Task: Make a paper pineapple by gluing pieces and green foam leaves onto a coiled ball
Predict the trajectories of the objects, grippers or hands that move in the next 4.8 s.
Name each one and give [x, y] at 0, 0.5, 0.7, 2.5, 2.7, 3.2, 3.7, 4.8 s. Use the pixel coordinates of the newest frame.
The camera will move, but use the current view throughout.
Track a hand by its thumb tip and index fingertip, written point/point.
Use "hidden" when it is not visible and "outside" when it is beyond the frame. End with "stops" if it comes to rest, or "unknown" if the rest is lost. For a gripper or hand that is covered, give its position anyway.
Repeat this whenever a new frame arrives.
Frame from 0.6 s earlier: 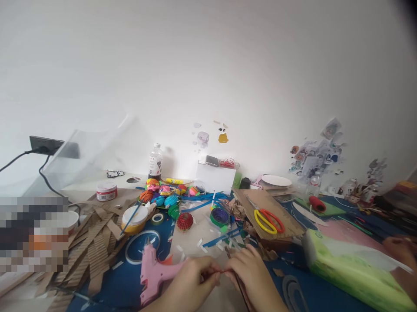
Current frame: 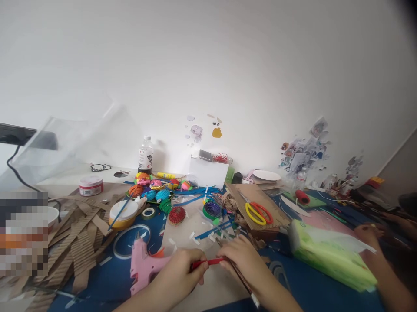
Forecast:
long red paper strip: [214, 261] [211, 269] [211, 274] [189, 191] [195, 191] stops
small red paper piece: hidden hidden hidden [213, 280] [215, 277] [210, 262] stops
dark red pencil: [241, 278] [230, 281] [235, 284] [211, 190] [230, 260] [232, 268] [237, 252] [244, 247]
left hand: [208, 259]/[205, 281] [206, 271]/[205, 292] [206, 279]/[205, 301] [208, 282]/[212, 281] [207, 278]/[211, 283] [204, 274]/[209, 264] [205, 291]/[215, 269] [210, 307]/[219, 265]
right hand: [221, 259]/[219, 262] [207, 275]/[213, 278] [208, 281]/[216, 290] [202, 186]/[194, 185] [210, 242]/[202, 243] [220, 262]/[217, 267] [220, 236]/[214, 237] [212, 246]/[223, 258]

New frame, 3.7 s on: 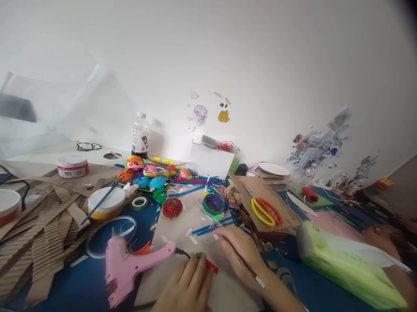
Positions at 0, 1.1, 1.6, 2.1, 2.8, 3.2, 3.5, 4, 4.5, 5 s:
dark red pencil: [243, 262] [240, 242] [239, 240] [239, 239] [237, 239] [237, 236] [238, 237] [238, 241] [236, 239] [236, 237]
left hand: [200, 298]/[212, 272] outside/[218, 270] outside/[218, 272] outside/[218, 274] [218, 309]/[217, 272] stops
right hand: [222, 240]/[214, 239] [211, 248]/[224, 263] [212, 248]/[225, 263] [214, 248]/[226, 262] [217, 248]/[228, 259] stops

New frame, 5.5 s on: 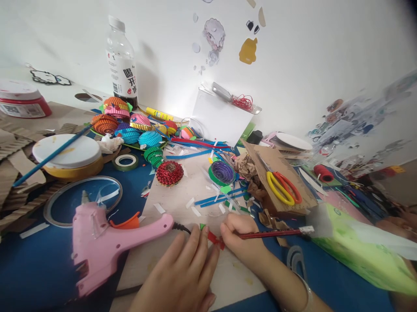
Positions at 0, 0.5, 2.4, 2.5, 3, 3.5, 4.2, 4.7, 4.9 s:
small red paper piece: [216, 240] [216, 240] [207, 219] [195, 202] [171, 185] [183, 192] [184, 101] [199, 152] [195, 150]
dark red pencil: [269, 234] [269, 232] [220, 207] stops
red and yellow scissors: [278, 182] [278, 182] [290, 175] [307, 169] [209, 182] [215, 189] [206, 199] [227, 209] [222, 211]
left hand: [221, 290]/[222, 250] [221, 290]/[221, 250] [199, 215]/[194, 220] [191, 206]/[187, 208] [176, 180]/[171, 185] [189, 193]/[180, 204] [185, 109]/[177, 152] [204, 159]/[199, 183] [202, 153]/[197, 182]
right hand: [224, 223]/[239, 238] [226, 222]/[240, 237] [287, 168]/[287, 159] [301, 160]/[301, 149] [179, 205]/[204, 153] [180, 208]/[204, 162] [179, 264]/[186, 182] [208, 283]/[197, 168] [201, 262]/[189, 178]

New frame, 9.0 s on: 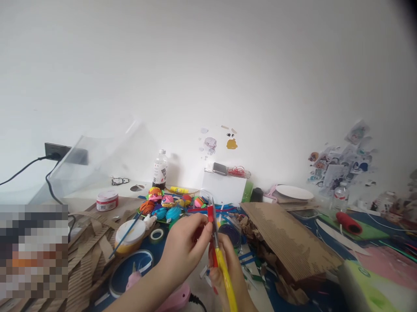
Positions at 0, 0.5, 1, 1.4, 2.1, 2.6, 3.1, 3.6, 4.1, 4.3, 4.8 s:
small red paper piece: [210, 214] [208, 219] [207, 222] [206, 223] [206, 223] [207, 223] [205, 222] [204, 215] [204, 235] [204, 242] [205, 262]
left hand: [209, 223]/[207, 234] [202, 220]/[199, 236] [201, 222]/[197, 235] [201, 224]/[196, 235] [201, 225]/[197, 235] [205, 221]/[201, 232] [205, 222]/[201, 231] [203, 217]/[203, 226] [169, 240]/[163, 250] [180, 233]/[175, 244] [205, 263]/[197, 278]

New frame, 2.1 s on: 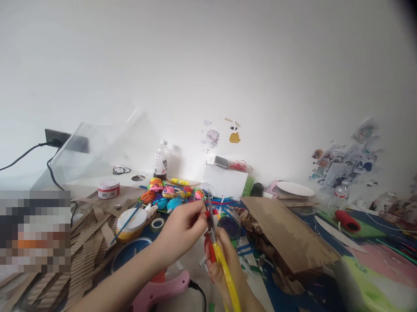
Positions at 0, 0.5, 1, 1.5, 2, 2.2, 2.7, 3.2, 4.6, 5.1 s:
small red paper piece: [208, 214] [208, 214] [206, 213] [205, 206] [205, 225] [205, 233] [205, 252] [212, 244] [199, 222] [200, 222]
red and yellow scissors: [215, 242] [216, 242] [214, 242] [218, 238] [219, 238] [219, 238] [216, 241] [228, 231] [209, 251] [210, 251]
left hand: [202, 216]/[198, 225] [206, 212]/[203, 223] [206, 213]/[202, 221] [204, 208]/[204, 217] [169, 229]/[163, 238] [181, 223]/[176, 233] [205, 252]/[197, 266] [216, 246]/[208, 264] [198, 222]/[192, 242] [200, 223]/[191, 242]
right hand: [209, 262]/[206, 245] [213, 264]/[206, 246] [214, 264]/[205, 246] [231, 261]/[209, 237] [215, 253]/[207, 238] [205, 251]/[211, 232] [203, 256]/[206, 233] [213, 242]/[220, 224] [198, 273]/[197, 239] [197, 262]/[196, 240]

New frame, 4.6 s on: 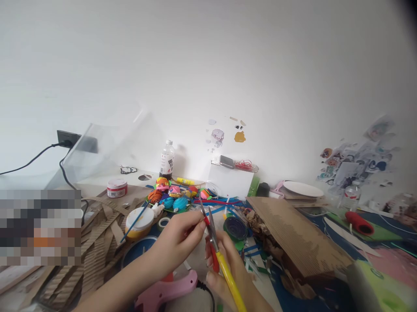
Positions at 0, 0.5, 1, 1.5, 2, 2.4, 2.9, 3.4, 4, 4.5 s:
small red paper piece: [207, 222] [208, 223] [207, 222] [207, 223] [205, 224] [203, 226] [200, 224] [215, 249] [221, 244] [210, 229]
red and yellow scissors: [217, 251] [218, 251] [217, 251] [217, 252] [217, 254] [216, 255] [215, 255] [237, 239] [241, 235] [229, 239]
left hand: [206, 222]/[200, 242] [208, 223]/[199, 243] [208, 221]/[198, 242] [206, 221]/[201, 242] [203, 221]/[198, 242] [197, 229]/[190, 243] [197, 222]/[188, 240] [207, 250]/[200, 262] [224, 248]/[219, 265] [213, 229]/[203, 248]
right hand: [207, 274]/[205, 240] [205, 262]/[204, 240] [208, 261]/[205, 244] [208, 266]/[205, 245] [208, 269]/[207, 246] [209, 276]/[204, 247] [206, 275]/[204, 248] [216, 247]/[225, 230] [222, 235]/[231, 224] [213, 252]/[220, 231]

